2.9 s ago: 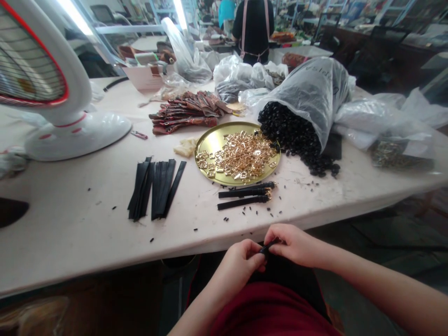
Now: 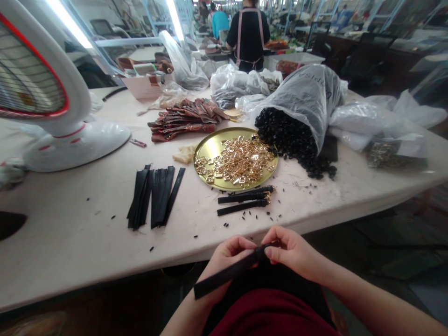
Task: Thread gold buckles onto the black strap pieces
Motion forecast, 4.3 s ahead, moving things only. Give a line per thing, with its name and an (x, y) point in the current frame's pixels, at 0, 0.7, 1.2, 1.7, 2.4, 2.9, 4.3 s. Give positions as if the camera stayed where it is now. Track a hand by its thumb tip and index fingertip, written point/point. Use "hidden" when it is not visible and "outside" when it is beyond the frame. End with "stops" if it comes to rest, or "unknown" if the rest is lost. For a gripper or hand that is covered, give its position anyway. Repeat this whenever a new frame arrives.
black strap with gold buckle: (232, 271) (255, 251) (258, 251) (262, 255) (262, 253) (257, 244) (238, 205)
black strap piece: (174, 195) (174, 195) (174, 195) (174, 195) (174, 195) (174, 195) (257, 206)
left hand: (257, 252)/(256, 253) (249, 258)/(259, 254) (258, 259)/(262, 256) (262, 263)/(259, 258) (264, 260)/(258, 257) (254, 245)/(259, 249) (244, 193)/(240, 193)
right hand: (265, 253)/(266, 249) (267, 254)/(267, 251) (263, 250)/(264, 248) (269, 258)/(268, 254) (272, 254)/(268, 251) (259, 249)/(250, 240) (283, 158)/(279, 158)

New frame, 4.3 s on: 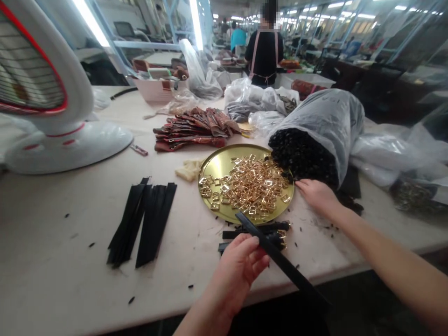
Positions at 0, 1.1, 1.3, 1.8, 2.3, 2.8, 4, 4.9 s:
black strap piece: (279, 259) (285, 289) (285, 275) (284, 273) (282, 282) (283, 277) (264, 244) (270, 272)
small black keeper loop: hidden (301, 254) (305, 261) (302, 253) (296, 271) (295, 274) hidden hidden
left hand: (263, 239)/(258, 238) (288, 302)/(283, 298) (286, 292)/(275, 296) (283, 289)/(273, 295) (287, 287)/(285, 296) (278, 284)/(275, 257) (263, 249)/(260, 263) (286, 286)/(279, 284)
right hand: (303, 187)/(297, 186) (305, 254)/(302, 254) (309, 260)/(308, 257) (308, 259)/(301, 242) (301, 281)/(292, 266) (300, 281)/(292, 268) unknown

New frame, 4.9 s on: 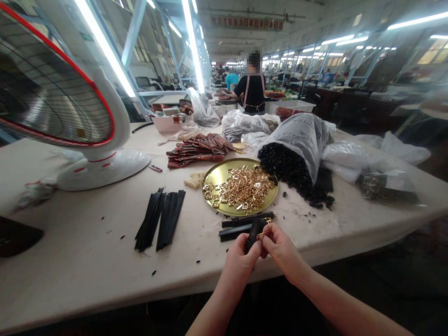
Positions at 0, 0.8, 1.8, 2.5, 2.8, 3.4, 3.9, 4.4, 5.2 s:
black strap piece: (252, 237) (253, 237) (260, 253) (262, 248) (266, 242) (260, 225) (259, 221) (253, 250) (258, 248)
gold buckle: (260, 237) (259, 247) (262, 247) (257, 245) hidden hidden hidden hidden (260, 244)
small black keeper loop: hidden hidden hidden hidden hidden (283, 188) (267, 218) (263, 244) hidden
left hand: (260, 241)/(258, 244) (259, 244)/(257, 247) (262, 256)/(266, 255) (263, 246)/(259, 255) (264, 245)/(255, 255) (262, 227)/(258, 239) (260, 224)/(259, 231) (263, 247)/(263, 255) (261, 247)/(256, 234)
right hand: (257, 235)/(264, 238) (263, 249)/(263, 242) (263, 248)/(263, 245) (265, 247)/(264, 250) (266, 243)/(267, 248) (284, 191)/(281, 189) (269, 216)/(271, 218) (266, 243)/(266, 238) (263, 245)/(259, 242)

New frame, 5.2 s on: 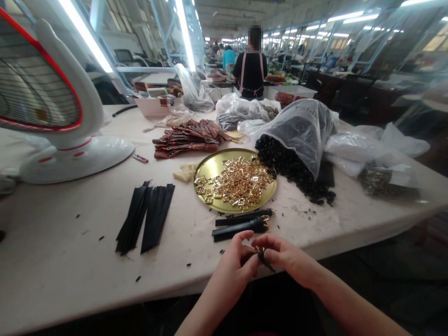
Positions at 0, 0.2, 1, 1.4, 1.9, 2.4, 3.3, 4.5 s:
black strap piece: (256, 255) (250, 260) (258, 276) (261, 280) (264, 279) (260, 280) (258, 290) (251, 217)
gold buckle: (259, 250) (263, 252) (276, 255) (279, 265) (277, 266) (276, 266) hidden hidden
left hand: (260, 254)/(254, 237) (258, 258)/(254, 247) (260, 286)/(261, 280) (267, 292)/(266, 280) (267, 292)/(266, 285) (265, 288)/(266, 278) (267, 301)/(266, 288) (239, 214)/(244, 209)
right hand: (263, 254)/(257, 247) (263, 263)/(264, 255) (272, 261)/(278, 264) (269, 274)/(268, 260) (271, 280)/(268, 280) (270, 275)/(267, 275) (267, 287)/(267, 284) (256, 217)/(253, 212)

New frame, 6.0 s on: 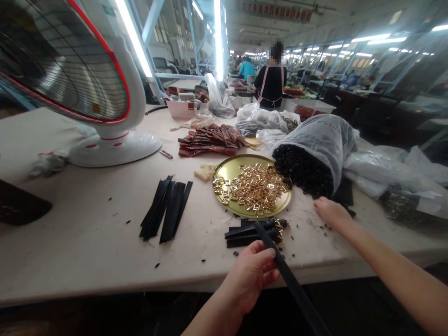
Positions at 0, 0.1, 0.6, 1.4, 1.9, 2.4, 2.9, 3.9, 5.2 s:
black strap piece: (287, 275) (285, 271) (269, 229) (276, 252) (280, 258) (280, 263) (277, 253) (303, 316) (299, 286)
small black keeper loop: hidden hidden (283, 206) (296, 235) (298, 244) (295, 244) (294, 240) hidden (318, 252)
left hand: (279, 253)/(273, 246) (277, 249)/(274, 244) (274, 232)/(276, 236) (280, 253)/(282, 265) (278, 263)/(282, 259) (281, 269)/(287, 271) (282, 257)/(288, 258) (322, 287)/(314, 290) (310, 267)/(317, 279)

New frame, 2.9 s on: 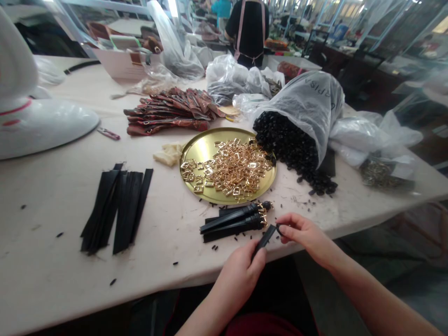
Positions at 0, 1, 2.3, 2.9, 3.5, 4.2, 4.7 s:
black strap piece: (260, 245) (288, 304) (284, 277) (305, 289) (278, 244) (276, 247) (251, 210)
small black keeper loop: (279, 229) hidden (304, 240) (304, 271) (289, 241) (287, 238) hidden
left hand: (266, 251)/(273, 248) (307, 273)/(299, 274) (296, 258)/(302, 265) (311, 301)/(310, 317) (282, 251)/(284, 256) (275, 253)/(275, 260) (253, 216)/(255, 229)
right hand: (280, 230)/(277, 226) (296, 241)/(289, 236) (307, 239)/(298, 232) (309, 279)/(301, 271) (294, 243)/(286, 233) (286, 244)/(280, 234) (275, 194)/(270, 192)

